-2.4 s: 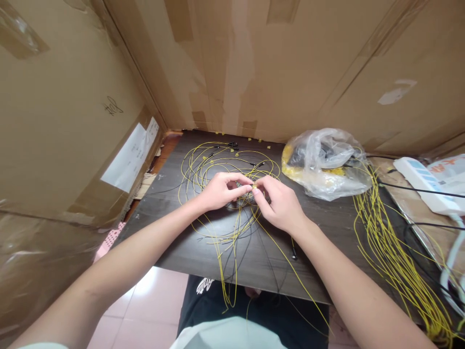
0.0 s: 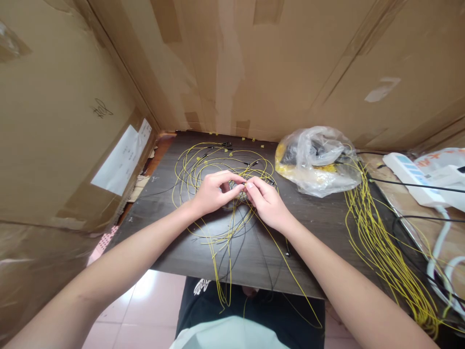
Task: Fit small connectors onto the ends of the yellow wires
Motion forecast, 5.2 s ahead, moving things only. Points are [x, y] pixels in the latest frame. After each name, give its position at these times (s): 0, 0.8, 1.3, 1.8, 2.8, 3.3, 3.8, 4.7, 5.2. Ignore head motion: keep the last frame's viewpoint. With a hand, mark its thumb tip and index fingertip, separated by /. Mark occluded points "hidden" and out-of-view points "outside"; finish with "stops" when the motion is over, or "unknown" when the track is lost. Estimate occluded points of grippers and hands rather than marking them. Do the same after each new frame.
yellow wire with black plug: [251, 206] [250, 206] [249, 209] [250, 207] [243, 209] [247, 207] [250, 207] [249, 206] [238, 202]
left hand: [242, 186]/[244, 184] [243, 188]/[244, 187] [241, 190]/[243, 188] [241, 190]/[244, 187] [241, 194]/[242, 194] [242, 189]/[244, 187] stops
right hand: [245, 183]/[246, 194] [245, 185]/[246, 197] [245, 187]/[247, 199] [244, 186]/[245, 197] [246, 194]/[248, 198] [249, 189]/[246, 194] [248, 186]/[247, 193] [246, 187]/[247, 195] [254, 175]/[253, 181]

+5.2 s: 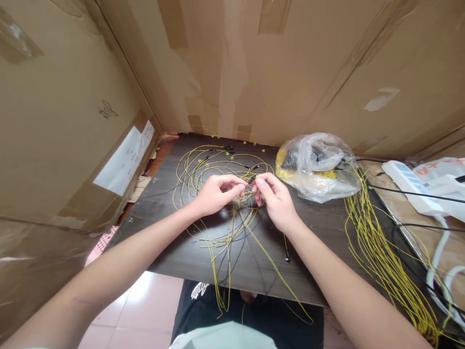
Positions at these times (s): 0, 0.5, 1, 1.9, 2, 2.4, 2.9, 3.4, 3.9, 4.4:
yellow wire with black plug: [238, 206] [249, 187] [236, 202] [235, 204] stops
left hand: [245, 189]/[247, 188] [230, 188]/[223, 198] [243, 191]/[246, 187] [244, 191]/[246, 189] [244, 190]/[246, 189] [243, 192]/[245, 190] [245, 192]/[246, 189] [244, 193]/[246, 192] [247, 192]/[248, 190] [244, 195]/[244, 192]
right hand: [255, 179]/[254, 185] [297, 164]/[293, 173] [247, 191]/[249, 198] [250, 187]/[247, 201] [249, 189]/[246, 201] [246, 190]/[245, 203] [249, 190]/[249, 194] [248, 184]/[249, 200] [249, 191]/[249, 201] [245, 192]/[247, 204]

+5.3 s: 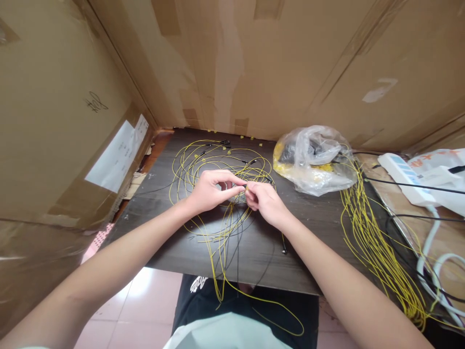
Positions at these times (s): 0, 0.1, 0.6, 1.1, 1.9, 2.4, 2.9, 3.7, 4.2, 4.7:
right hand: [246, 184]/[254, 200] [245, 184]/[253, 200] [244, 185]/[248, 192] [245, 182]/[249, 195] [242, 186]/[242, 185] [245, 184]/[241, 187] [243, 186]/[242, 188] [246, 179]/[245, 197] [244, 184]/[245, 196] [247, 184]/[246, 189]

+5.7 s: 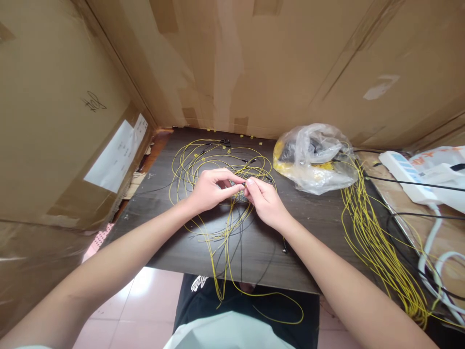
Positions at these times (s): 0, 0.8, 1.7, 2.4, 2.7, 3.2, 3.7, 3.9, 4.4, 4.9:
right hand: [246, 179]/[247, 196] [249, 185]/[246, 190] [245, 181]/[251, 199] [247, 182]/[248, 192] [245, 181]/[246, 192] [243, 186]/[243, 189] [242, 187]/[239, 189] [242, 188]/[239, 189] [244, 188]/[241, 192] [242, 188]/[243, 201]

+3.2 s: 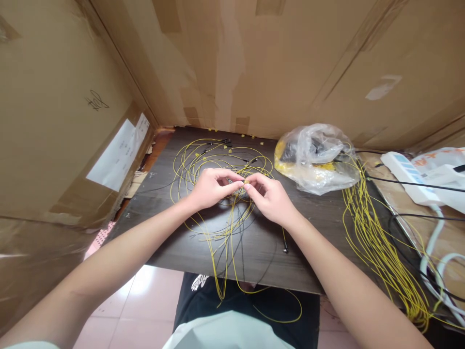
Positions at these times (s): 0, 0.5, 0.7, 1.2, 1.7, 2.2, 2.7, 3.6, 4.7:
yellow wire with black plug: [235, 201] [234, 201] [234, 201] [234, 201] [233, 201] [233, 202] [237, 201] [237, 201] [314, 109]
left hand: [244, 184]/[244, 183] [242, 184]/[244, 183] [243, 185]/[243, 183] [243, 184]/[244, 182] [243, 188]/[243, 184] [243, 190]/[245, 186] [244, 185]/[244, 182] [244, 185]/[247, 181] [175, 136]/[173, 139]
right hand: [244, 186]/[244, 189] [243, 187]/[240, 188] [243, 187]/[240, 189] [245, 187]/[242, 192] [243, 188]/[244, 201] [244, 189]/[242, 201] [249, 182]/[247, 193] [246, 183]/[246, 191] [427, 111]/[363, 139]

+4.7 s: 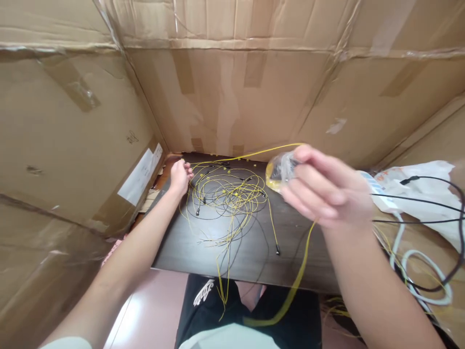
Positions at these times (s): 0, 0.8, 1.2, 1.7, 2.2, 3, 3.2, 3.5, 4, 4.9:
yellow wire with black plug: [280, 146] [341, 188] [349, 194] [346, 228] hidden hidden hidden hidden hidden hidden
yellow wire with black plug: [271, 215] [271, 215] [271, 215] [271, 215] [271, 215] [270, 220] [267, 218] [263, 219] [256, 203] [268, 219]
left hand: [186, 161]/[185, 163] [308, 112]/[311, 118] [346, 127]/[339, 125] [245, 185]/[248, 185] [235, 198]/[233, 192] [242, 200]/[242, 197] [247, 206]/[249, 200] [242, 199]/[242, 194] [233, 193]/[231, 187] [242, 202]/[245, 196]
right hand: [314, 153]/[299, 164] [400, 225]/[396, 241] [422, 240]/[386, 240] [382, 221]/[418, 211] [249, 189]/[246, 190] [263, 193]/[262, 195] [267, 186]/[266, 192] [254, 185]/[260, 197] [273, 175]/[273, 181] [259, 192]/[259, 193]

